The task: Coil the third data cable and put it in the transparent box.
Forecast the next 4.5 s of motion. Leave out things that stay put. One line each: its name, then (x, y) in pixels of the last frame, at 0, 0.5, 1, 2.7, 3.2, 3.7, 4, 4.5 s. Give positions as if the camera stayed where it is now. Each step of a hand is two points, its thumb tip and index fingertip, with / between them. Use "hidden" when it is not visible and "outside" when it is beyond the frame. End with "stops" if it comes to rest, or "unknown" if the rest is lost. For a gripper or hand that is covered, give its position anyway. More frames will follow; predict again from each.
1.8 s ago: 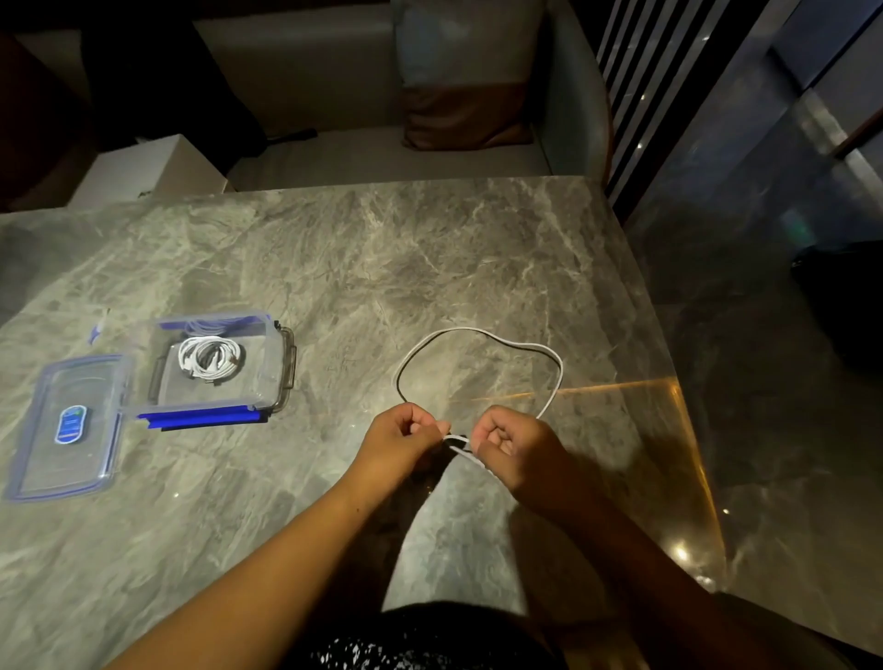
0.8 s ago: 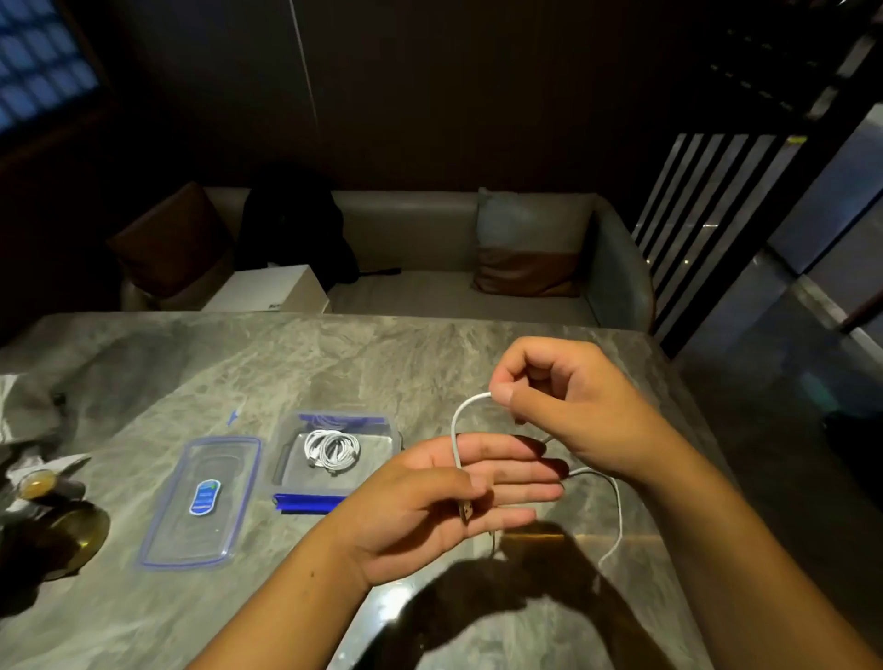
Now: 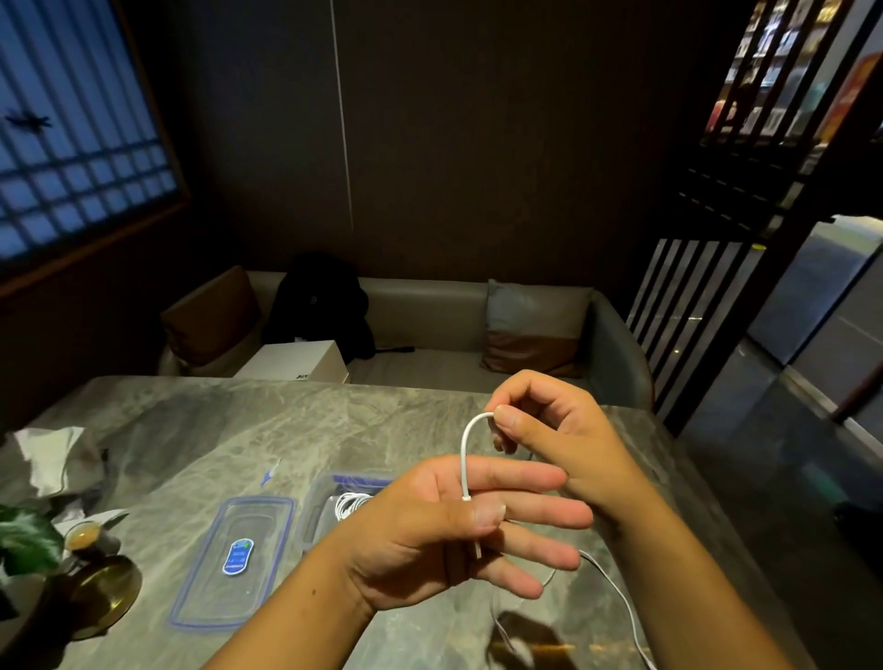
white data cable: (472, 490) (478, 523) (452, 494) (501, 518) (506, 521) (460, 499) (453, 502) (466, 490)
left hand: (524, 499)/(573, 470) (521, 483)/(564, 467) (476, 449)/(511, 431) (542, 535)/(579, 530) (548, 530)/(595, 530) (491, 451)/(530, 444) (472, 478)/(503, 449) (491, 472)/(512, 455)

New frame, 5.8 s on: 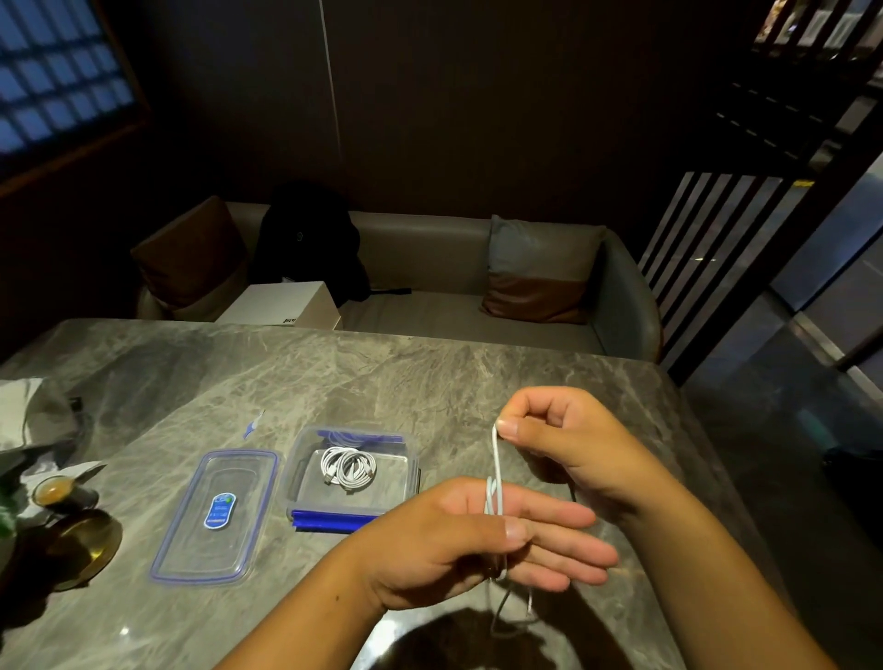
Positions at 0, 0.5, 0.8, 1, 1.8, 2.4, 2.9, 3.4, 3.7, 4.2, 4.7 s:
white data cable: (495, 504) (443, 473) (435, 460) (434, 458) (471, 478) (484, 477) (475, 469) (435, 450) (425, 459) (468, 472) (478, 473)
left hand: (538, 524)/(596, 514) (473, 451)/(523, 424) (463, 437)/(501, 411) (458, 433)/(492, 410) (505, 477)/(530, 460) (513, 496)/(557, 479) (506, 480)/(560, 456) (459, 429)/(499, 405) (449, 442)/(487, 421) (500, 466)/(530, 446) (507, 472)/(545, 455)

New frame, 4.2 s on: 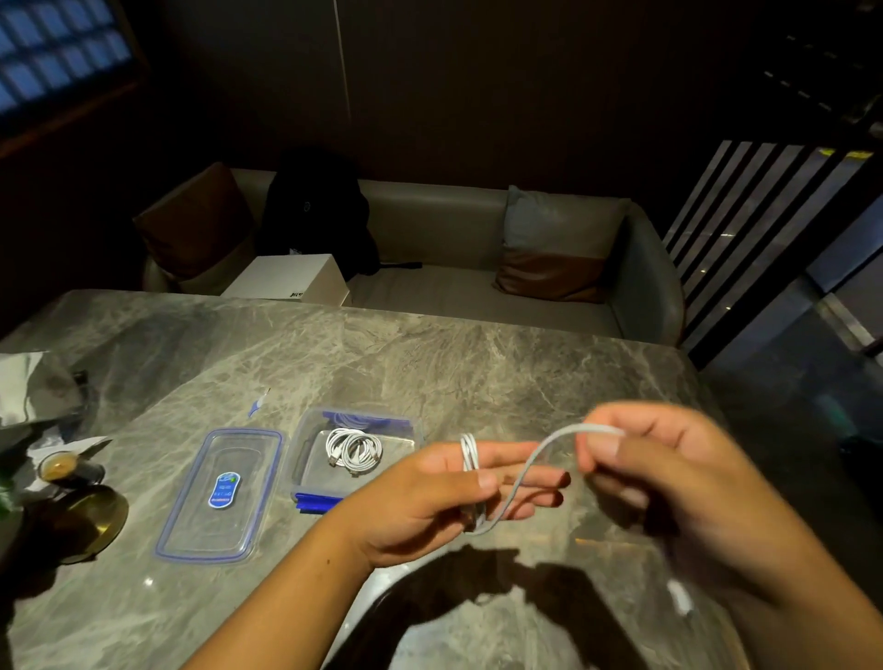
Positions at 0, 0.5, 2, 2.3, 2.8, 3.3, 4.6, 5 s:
white data cable: (479, 483) (490, 484) (458, 427) (456, 437) (490, 464) (492, 477) (497, 492) (496, 492)
left hand: (514, 475)/(547, 449) (522, 482)/(564, 461) (488, 407)/(533, 384) (483, 414)/(525, 395) (520, 457)/(558, 444) (529, 462)/(572, 452) (536, 500)/(557, 482) (534, 504)/(558, 489)
right hand: (579, 457)/(574, 484) (564, 370)/(560, 409) (456, 487)/(454, 531) (481, 512)/(474, 539) (507, 486)/(533, 486) (494, 476)/(476, 415) (506, 469)/(491, 465) (498, 470)/(509, 472)

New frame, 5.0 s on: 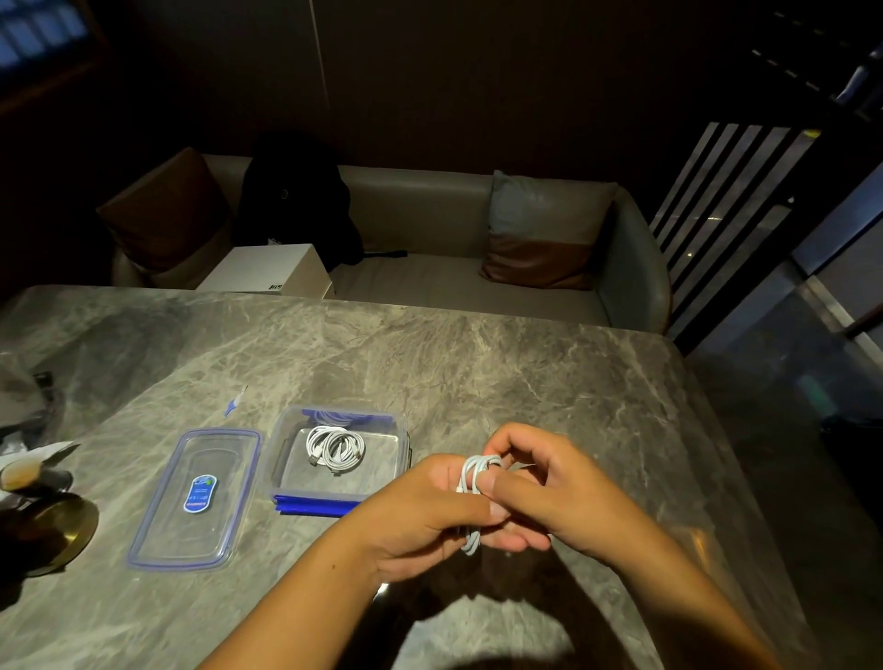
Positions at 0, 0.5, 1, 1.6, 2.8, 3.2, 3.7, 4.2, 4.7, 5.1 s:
white data cable: (475, 497) (480, 490) (494, 462) (480, 481) (451, 483) (445, 484) (447, 478) (457, 477) (450, 470) (443, 479)
left hand: (514, 510)/(540, 492) (521, 507)/(540, 484) (508, 467)/(505, 445) (480, 461)/(490, 449) (449, 444)/(438, 452) (439, 446)/(427, 454) (442, 443)/(430, 452) (452, 443)/(438, 455) (450, 445)/(427, 447) (446, 443)/(431, 433)
right hand: (476, 475)/(488, 476) (492, 472)/(497, 473) (500, 449)/(520, 469) (494, 456)/(490, 452) (491, 443)/(491, 438) (475, 458)/(477, 461) (450, 483)/(448, 461) (447, 485)/(458, 449) (477, 453)/(493, 471) (483, 450)/(491, 475)

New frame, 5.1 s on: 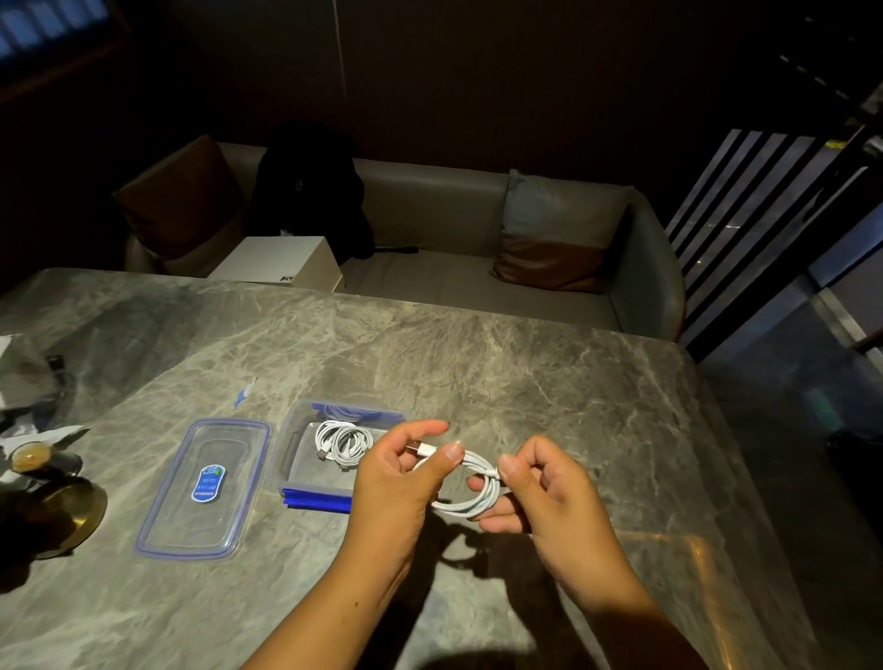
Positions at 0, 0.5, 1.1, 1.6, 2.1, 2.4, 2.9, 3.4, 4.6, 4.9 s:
white data cable: (461, 482) (468, 480) (462, 479) (453, 475) (381, 449) (356, 446) (353, 454) (354, 452) (373, 452) (373, 452)
left hand: (464, 446)/(449, 434) (460, 445)/(459, 449) (452, 445)/(459, 454) (439, 472)/(445, 460) (362, 449)/(364, 442) (339, 443)/(337, 438) (346, 452)/(329, 449) (354, 459)/(330, 461) (354, 443)/(332, 430) (373, 434)/(358, 407)
right hand: (503, 454)/(510, 480) (509, 446)/(509, 464) (494, 456)/(486, 465) (482, 447)/(475, 452) (405, 432)/(398, 436) (377, 433)/(372, 432) (377, 436)/(379, 438) (376, 438)/(384, 443) (371, 442)/(389, 427) (399, 449)/(423, 420)

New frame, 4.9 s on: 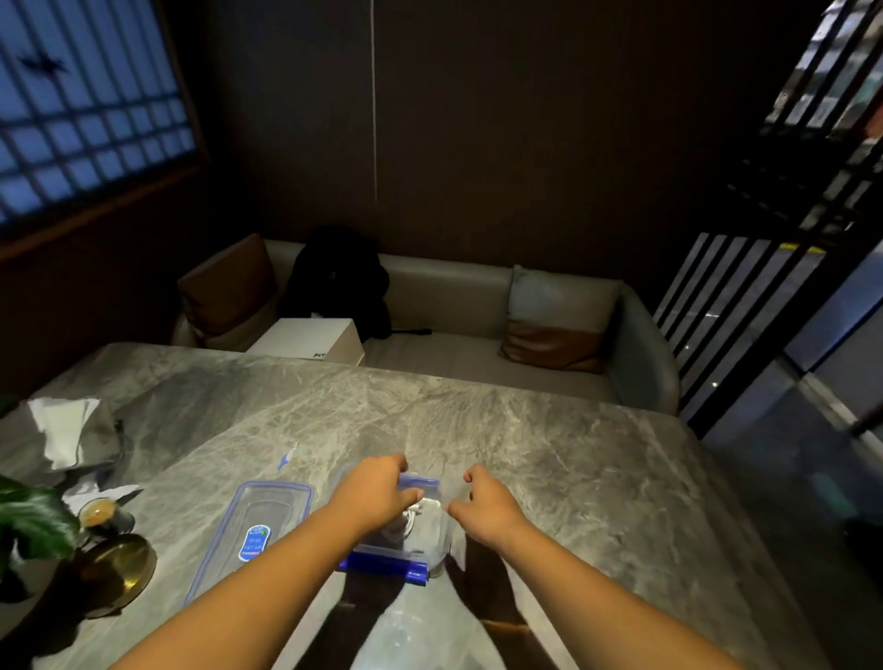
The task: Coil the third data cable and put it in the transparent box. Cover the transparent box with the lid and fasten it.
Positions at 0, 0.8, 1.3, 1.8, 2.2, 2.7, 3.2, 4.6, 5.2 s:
clear lid with blue rim and label: (254, 543) (254, 543) (254, 543) (250, 544) (251, 541) (245, 530) (265, 523) (388, 517) (393, 507)
left hand: (423, 487)/(407, 463) (401, 517)/(395, 486) (273, 549)/(265, 524) (217, 558)/(214, 532) (214, 550)/(212, 532) (207, 551)/(196, 520) (220, 553)/(217, 533) (331, 506)/(318, 493) (341, 490)/(347, 473)
right hand: (445, 502)/(462, 477) (438, 529)/(452, 492) (299, 563)/(318, 548) (248, 581)/(275, 557) (250, 564)/(273, 544) (269, 550)/(282, 499) (301, 530)/(317, 481) (440, 520)/(448, 500) (441, 511)/(445, 493)

